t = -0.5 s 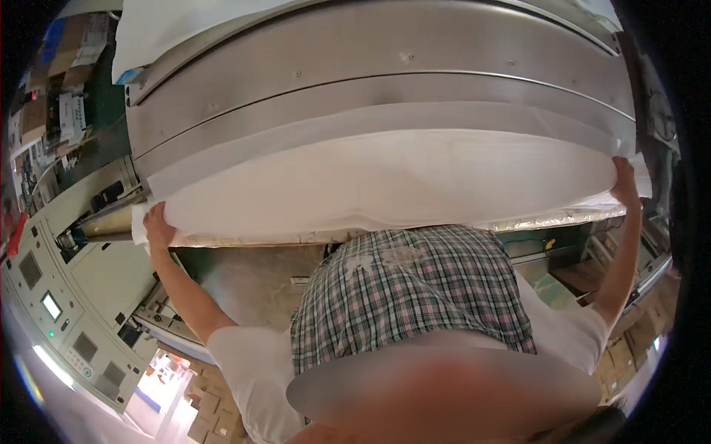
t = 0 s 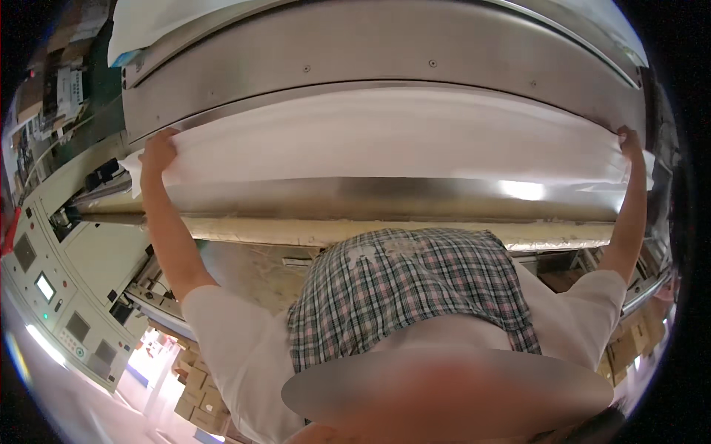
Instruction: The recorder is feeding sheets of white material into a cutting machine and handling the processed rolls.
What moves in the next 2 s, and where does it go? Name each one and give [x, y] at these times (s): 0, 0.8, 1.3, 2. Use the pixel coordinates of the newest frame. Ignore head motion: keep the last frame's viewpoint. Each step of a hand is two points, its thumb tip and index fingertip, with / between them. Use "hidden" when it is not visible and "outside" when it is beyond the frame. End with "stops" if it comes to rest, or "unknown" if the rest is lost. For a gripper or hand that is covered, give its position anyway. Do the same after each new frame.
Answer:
long white sheet: [394, 135] [332, 114] [326, 126] [448, 139]
left hand: [168, 147]/[173, 132] [170, 144]/[148, 154] [130, 172]/[122, 170] [221, 127]/[204, 117]
right hand: [623, 144]/[620, 124] [556, 151]/[534, 142] [580, 162]/[573, 153] [620, 178]/[620, 179]

